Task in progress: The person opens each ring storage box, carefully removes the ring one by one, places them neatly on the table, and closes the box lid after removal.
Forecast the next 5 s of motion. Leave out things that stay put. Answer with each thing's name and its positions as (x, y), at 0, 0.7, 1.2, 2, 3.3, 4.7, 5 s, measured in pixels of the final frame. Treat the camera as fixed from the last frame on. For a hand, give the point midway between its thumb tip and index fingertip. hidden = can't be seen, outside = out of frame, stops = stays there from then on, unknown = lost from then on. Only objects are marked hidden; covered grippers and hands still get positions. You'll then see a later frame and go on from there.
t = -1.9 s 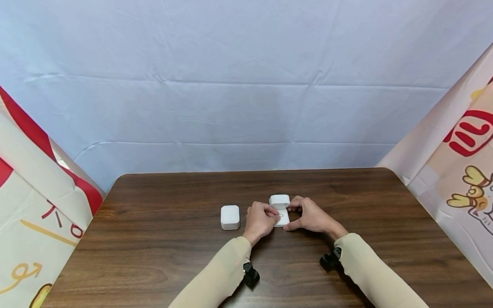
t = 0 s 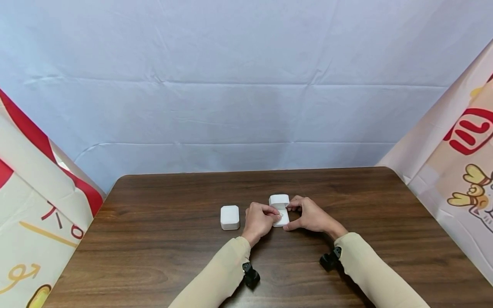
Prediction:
thin metal ring: (280, 216) (280, 216) (280, 216) (280, 215) (287, 239) (290, 256) (288, 255)
left hand: (285, 216) (285, 215) (284, 215) (284, 215) (291, 242) (292, 252) (292, 242)

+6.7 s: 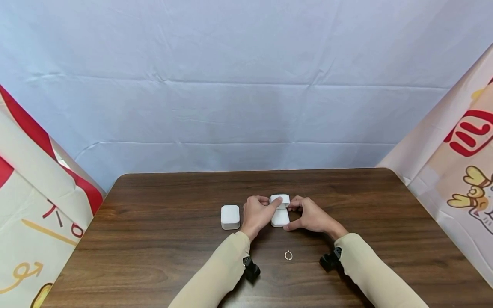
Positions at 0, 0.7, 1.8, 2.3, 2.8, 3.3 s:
left hand: (280, 198) (282, 199) (283, 203) (283, 209) (281, 214) (282, 215)

